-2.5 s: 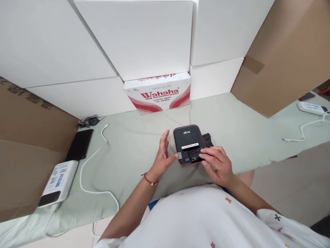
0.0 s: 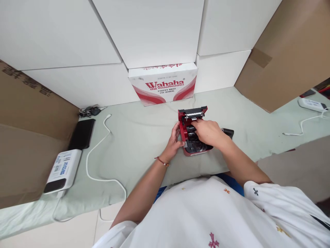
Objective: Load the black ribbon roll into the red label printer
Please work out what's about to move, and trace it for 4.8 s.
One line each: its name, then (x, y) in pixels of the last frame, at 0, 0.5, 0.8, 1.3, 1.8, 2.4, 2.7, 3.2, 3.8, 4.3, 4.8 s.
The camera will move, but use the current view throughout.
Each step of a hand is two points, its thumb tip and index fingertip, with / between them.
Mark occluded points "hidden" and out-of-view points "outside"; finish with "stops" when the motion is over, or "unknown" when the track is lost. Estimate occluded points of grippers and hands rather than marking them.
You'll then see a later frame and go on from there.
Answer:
black ribbon roll: (228, 132) (228, 132) (228, 132) (228, 132) (228, 132) (228, 132) (228, 132) (228, 132) (227, 133) (232, 146) (192, 131)
black ribbon roll: (192, 129) (191, 132) (193, 132) (193, 132) (193, 132) (193, 132) (192, 132) (220, 128) (212, 134) stops
left hand: (185, 143)/(180, 122) (185, 143)/(180, 122) (182, 138)/(176, 121) (178, 125)/(185, 121) (185, 141)/(187, 135) (185, 143)/(174, 121) (185, 143)/(177, 120) (185, 142)/(179, 121) (169, 140)/(168, 139) (172, 140)/(174, 142) (173, 142)/(175, 140)
right hand: (198, 130)/(193, 126) (195, 139)/(189, 134) (202, 156)/(195, 149) (204, 154)/(197, 149) (203, 154)/(197, 150) (203, 153)/(198, 149) (195, 129)/(192, 129) (219, 131)/(216, 127) (225, 132)/(222, 128) (232, 148)/(221, 143) (193, 129)/(187, 128)

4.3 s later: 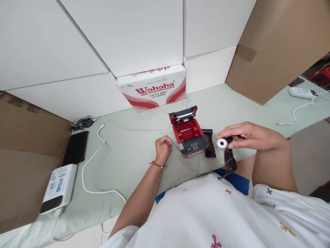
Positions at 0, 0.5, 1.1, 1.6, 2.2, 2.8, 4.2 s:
black ribbon roll: (225, 143) (187, 132) (188, 134) (188, 134) (188, 134) (188, 134) (226, 129)
left hand: (168, 144)/(170, 145) (170, 145)/(172, 142) (167, 136)/(170, 134) (166, 124)/(178, 124) (181, 143)/(182, 138) (181, 144)/(166, 127) (179, 144)/(172, 128)
right hand: (225, 145)/(215, 141) (187, 130)/(183, 129) (197, 152)/(191, 148) (197, 154)/(191, 148) (199, 154)/(191, 150) (200, 154)/(192, 149) (223, 129)/(220, 125)

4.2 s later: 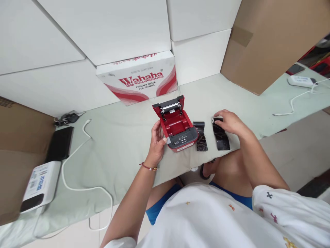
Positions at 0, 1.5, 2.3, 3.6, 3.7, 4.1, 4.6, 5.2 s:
black ribbon roll: (199, 125) (199, 125) (199, 125) (199, 125) (176, 127) (178, 126) (205, 116) (198, 118)
left hand: (166, 138)/(160, 121) (150, 132)/(152, 123) (158, 138)/(170, 136) (169, 139)/(155, 116) (169, 138)/(155, 116) (169, 138)/(157, 116) (161, 126)/(154, 112) (166, 118)/(164, 114)
right hand: (216, 120)/(213, 117) (182, 146)/(176, 142) (191, 150)/(179, 146) (180, 127)/(176, 123) (179, 124)/(176, 122) (179, 126)/(177, 124) (206, 116)/(204, 114) (218, 125)/(216, 121)

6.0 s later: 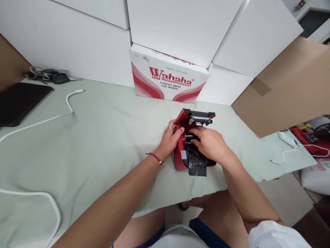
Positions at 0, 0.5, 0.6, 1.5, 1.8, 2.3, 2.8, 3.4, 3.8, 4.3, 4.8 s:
red and black label printer: (191, 141) (193, 140) (192, 141) (199, 144) (199, 145) (195, 139) stops
black ribbon roll: (193, 138) (192, 140) (192, 140) (192, 140) (192, 140) (192, 140) (191, 139) (225, 146) (228, 149) stops
black ribbon roll: (213, 139) (213, 139) (213, 139) (213, 139) (213, 139) (213, 139) (213, 139) (213, 139) (230, 150) (192, 136) (194, 141)
left hand: (183, 127)/(182, 121) (177, 121)/(179, 113) (172, 118)/(178, 109) (191, 155)/(192, 143) (185, 151)/(174, 118) (185, 150)/(180, 122) (183, 151)/(181, 123) (183, 150)/(180, 123) (183, 150)/(179, 122) (183, 151)/(179, 121) (179, 141)/(170, 117)
right hand: (195, 139)/(188, 133) (197, 150)/(191, 145) (197, 166)/(192, 158) (203, 169)/(195, 162) (203, 169)/(194, 162) (211, 149)/(201, 151) (196, 142)/(191, 138) (225, 143)/(222, 139) (229, 152)/(221, 147) (195, 138)/(190, 135) (199, 170)/(194, 160)

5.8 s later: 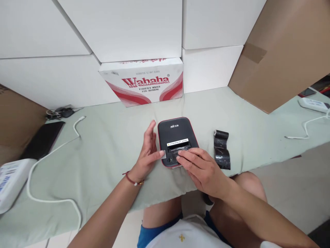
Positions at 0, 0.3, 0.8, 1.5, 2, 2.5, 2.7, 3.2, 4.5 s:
black ribbon roll: (222, 136) (222, 136) (222, 136) (222, 136) (222, 136) (222, 136) (222, 134) (216, 143) (179, 139)
black ribbon roll: hidden hidden (176, 139) (176, 140) (180, 135) (199, 133) stops
right hand: (189, 166)/(174, 160) (189, 166)/(174, 161) (180, 134)/(179, 136) (182, 139)/(180, 138) (186, 139)/(184, 134) (212, 129)/(208, 126) (221, 133)/(218, 128) (225, 147)/(219, 138) (186, 167)/(175, 161)

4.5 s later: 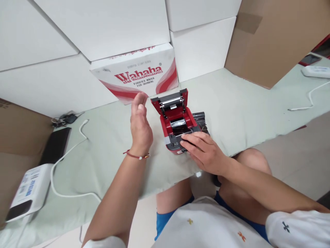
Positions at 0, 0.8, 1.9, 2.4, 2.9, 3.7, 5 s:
black ribbon roll: (178, 124) (178, 124) (178, 124) (177, 126) (223, 117) (223, 136) (223, 136)
black ribbon roll: (199, 116) (199, 116) (199, 116) (199, 116) (199, 116) (186, 117) (179, 123)
left hand: (141, 106)/(145, 96) (165, 147)/(171, 133) (169, 137)/(158, 114) (169, 139)/(161, 114) (169, 138)/(161, 115) (169, 139)/(161, 115) (144, 105)/(149, 98)
right hand: (190, 150)/(178, 145) (196, 148)/(184, 145) (192, 135)/(187, 130) (175, 123)/(174, 123) (223, 115)/(220, 113) (191, 119)/(182, 114) (191, 148)/(179, 145)

